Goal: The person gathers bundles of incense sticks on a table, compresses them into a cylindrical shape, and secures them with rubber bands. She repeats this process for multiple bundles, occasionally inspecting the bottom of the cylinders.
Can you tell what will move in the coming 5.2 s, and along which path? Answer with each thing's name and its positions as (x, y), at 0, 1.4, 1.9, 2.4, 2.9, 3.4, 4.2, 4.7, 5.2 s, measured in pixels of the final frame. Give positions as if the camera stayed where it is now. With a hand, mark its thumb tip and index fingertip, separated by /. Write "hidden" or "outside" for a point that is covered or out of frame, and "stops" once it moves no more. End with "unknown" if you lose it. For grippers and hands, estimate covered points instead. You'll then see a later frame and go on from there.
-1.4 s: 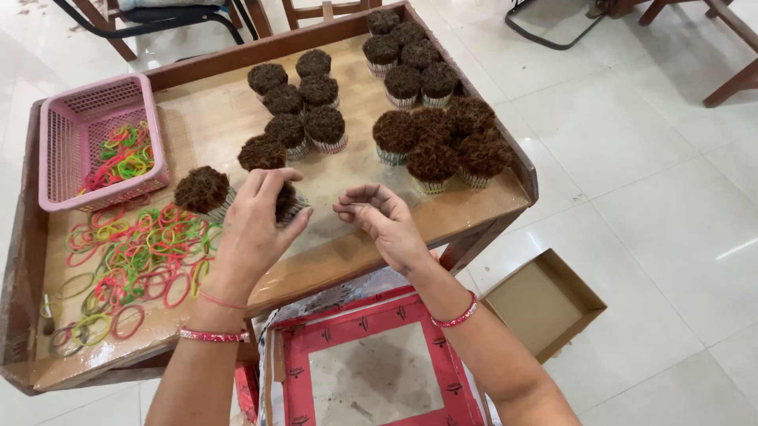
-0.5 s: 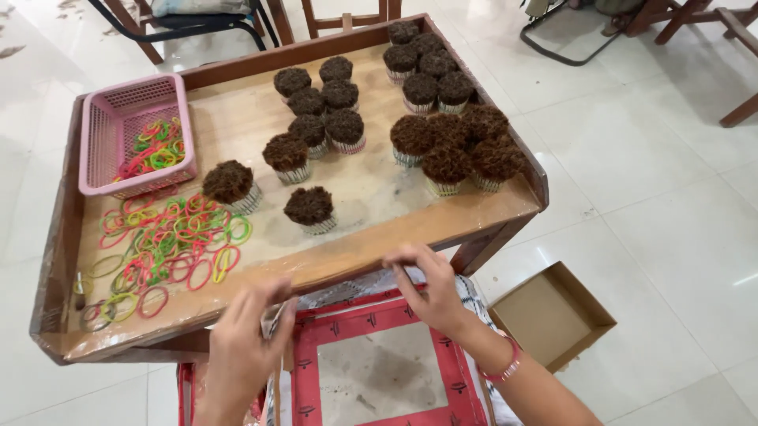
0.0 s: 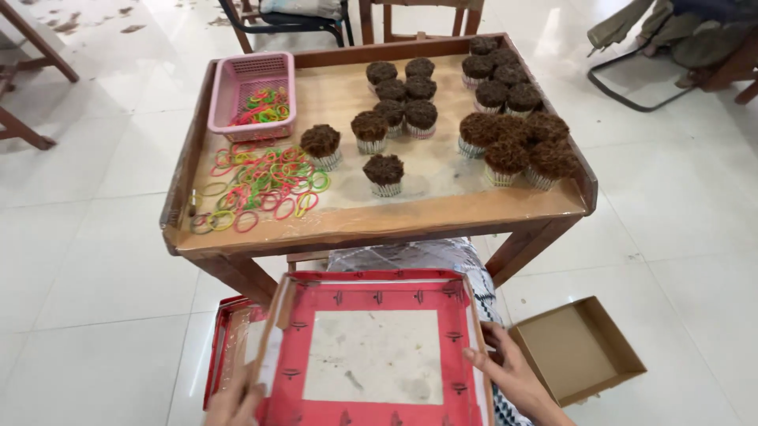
red cardboard box lid: (373, 353) (281, 72) stops
small brown-tipped stick bundle: (384, 174) (384, 174) (384, 174) (384, 174) (384, 174) (384, 174) (420, 156) (410, 166) (413, 170)
small brown-tipped stick bundle: (321, 144) (321, 144) (321, 144) (321, 144) (359, 132) (361, 155) (389, 141) stops
small brown-tipped stick bundle: (370, 130) (370, 130) (370, 130) (370, 130) (370, 130) (370, 130) (391, 110) (412, 140) (420, 134)

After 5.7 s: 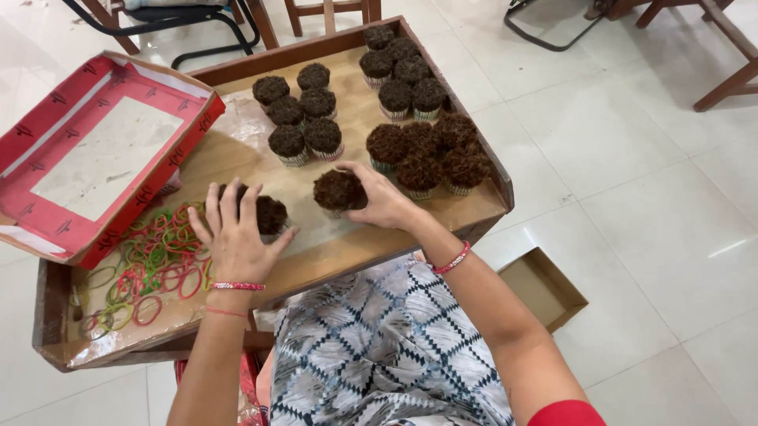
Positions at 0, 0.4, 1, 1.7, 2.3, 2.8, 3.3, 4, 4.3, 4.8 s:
small brown-tipped stick bundle: (270, 217) (269, 213) (269, 213) (261, 221) (295, 225) (291, 228) (294, 232) hidden hidden hidden
small brown-tipped stick bundle: (233, 201) (228, 202) (228, 202) (229, 205) (276, 195) (280, 195) (283, 199) (271, 201) stops
small brown-tipped stick bundle: (338, 192) (348, 197) (351, 205) (354, 200) (320, 192) (317, 196) (329, 201) stops
left hand: (296, 236)/(259, 186) (330, 210)/(324, 203) (335, 209)/(317, 192) (268, 204)/(227, 186) (296, 255)/(255, 174) (305, 256)/(261, 173) (311, 227)/(272, 165) (329, 205)/(336, 186) stops
right hand: (346, 216)/(336, 165) (342, 213)/(332, 186) (341, 213)/(334, 196) (353, 232)/(358, 166) (336, 239)/(339, 166) (331, 238)/(330, 172) (358, 217)/(347, 178) (365, 198)/(361, 184) (361, 209)/(351, 192) (366, 200)/(355, 183)

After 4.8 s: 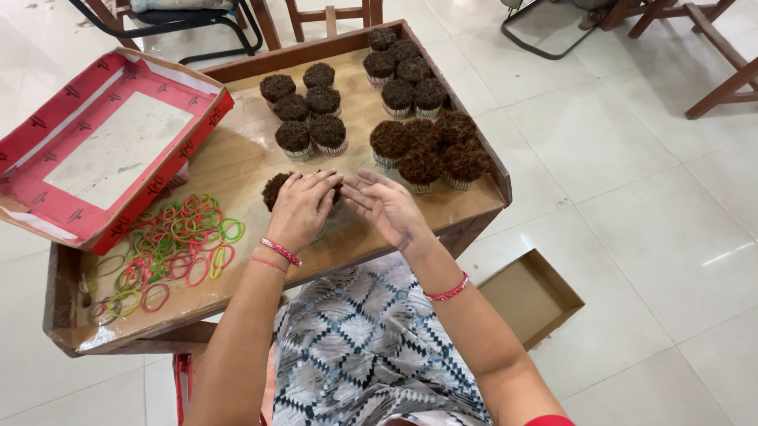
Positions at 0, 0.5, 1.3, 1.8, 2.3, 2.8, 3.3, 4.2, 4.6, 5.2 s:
small brown-tipped stick bundle: (334, 193) (323, 189) (319, 183) (313, 182) (313, 182) (313, 182) (313, 182) (317, 183) (318, 183) hidden
red rubber band: hidden hidden hidden (212, 256) (194, 238) (314, 316) (292, 188) (311, 233) (311, 233) hidden
left hand: (332, 194)/(339, 176) (306, 247)/(267, 169) (307, 244)/(247, 185) (219, 264)/(211, 246) (193, 236)/(181, 218) (278, 325)/(273, 308) (242, 243)/(245, 200) (264, 216)/(271, 201) (259, 225)/(254, 204) (290, 248)/(241, 178)
right hand: (367, 189)/(356, 174) (320, 243)/(347, 172) (326, 237)/(336, 167) (349, 198)/(354, 172) (350, 200)/(350, 185) (339, 294)/(334, 289) (360, 234)/(337, 179) (334, 218)/(323, 190) (340, 218)/(333, 172) (340, 234)/(338, 188)

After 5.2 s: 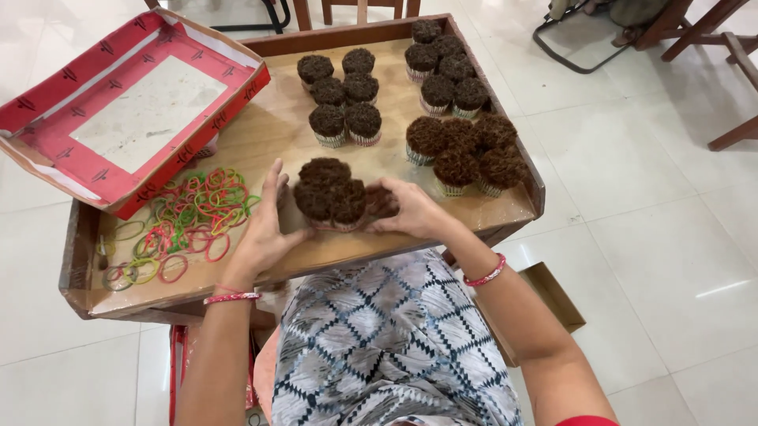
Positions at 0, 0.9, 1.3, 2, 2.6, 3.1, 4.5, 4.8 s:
large cylindrical stick bundle: (329, 194) (331, 191) (332, 199) (334, 202) (343, 199) (365, 220) (344, 192) (353, 190)
left hand: (316, 236)/(278, 159) (335, 240)/(285, 162) (327, 238)/(283, 161) (336, 239)/(294, 160) (331, 235)/(282, 162) (353, 268)/(390, 235) (322, 219)/(305, 160) (360, 229)/(322, 151)
right hand: (369, 230)/(371, 182) (355, 230)/(361, 163) (357, 231)/(351, 167) (347, 236)/(342, 162) (346, 241)/(347, 159) (379, 238)/(362, 202) (355, 237)/(402, 156) (363, 234)/(363, 143)

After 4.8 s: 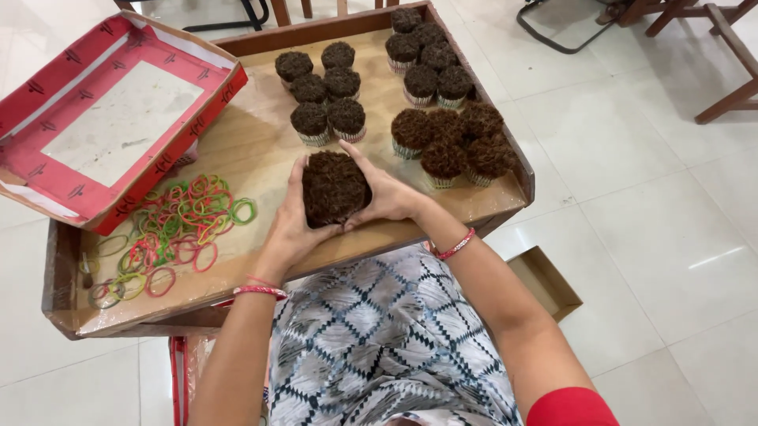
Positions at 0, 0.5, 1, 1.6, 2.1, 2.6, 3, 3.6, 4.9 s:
large cylindrical stick bundle: (334, 189) (321, 193) (337, 201) (350, 210) (365, 178) (319, 196) (317, 197) (334, 193) (368, 192)
red rubber band: hidden hidden (323, 210) (326, 212) (348, 182) (331, 226) (328, 218) (323, 203) (371, 178)
left hand: (344, 228)/(298, 152) (328, 232)/(281, 156) (319, 228)/(280, 171) (352, 256)/(364, 219) (276, 236)/(277, 220) (291, 227)/(273, 163) (315, 240)/(287, 165) (309, 209)/(286, 163) (351, 285)/(353, 276)
right hand: (348, 233)/(340, 140) (331, 237)/(331, 133) (347, 224)/(346, 171) (363, 230)/(349, 214) (378, 199)/(375, 164) (352, 227)/(376, 137) (324, 239)/(333, 141) (343, 210)/(340, 165) (394, 188)/(357, 180)

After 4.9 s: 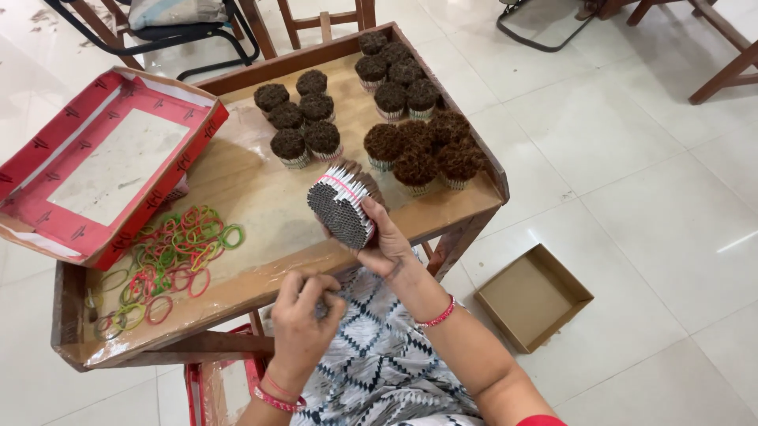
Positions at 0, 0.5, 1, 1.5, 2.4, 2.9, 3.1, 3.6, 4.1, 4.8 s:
large cylindrical stick bundle: (345, 205) (304, 201) (298, 220) (294, 214) (319, 209) (299, 209) (289, 207) (299, 207) (292, 198) (302, 202)
red rubber band: (346, 192) (323, 222) (304, 248) hidden hidden hidden hidden hidden hidden (303, 230)
left hand: (332, 294)/(332, 285) (266, 213)/(266, 195) (248, 220)/(249, 202) (248, 207)/(251, 190) (310, 179)/(291, 144) (281, 196)/(265, 162) (265, 214)/(247, 197) (284, 191)/(266, 169) (307, 238)/(243, 168) (220, 236)/(208, 222)
right hand: (367, 198)/(334, 195) (303, 244)/(333, 160) (328, 180)/(334, 166) (316, 199)/(315, 178) (314, 242)/(321, 175) (317, 244)/(320, 174) (308, 207)/(310, 183) (305, 215)/(317, 181) (319, 233)/(301, 165) (328, 229)/(335, 160)

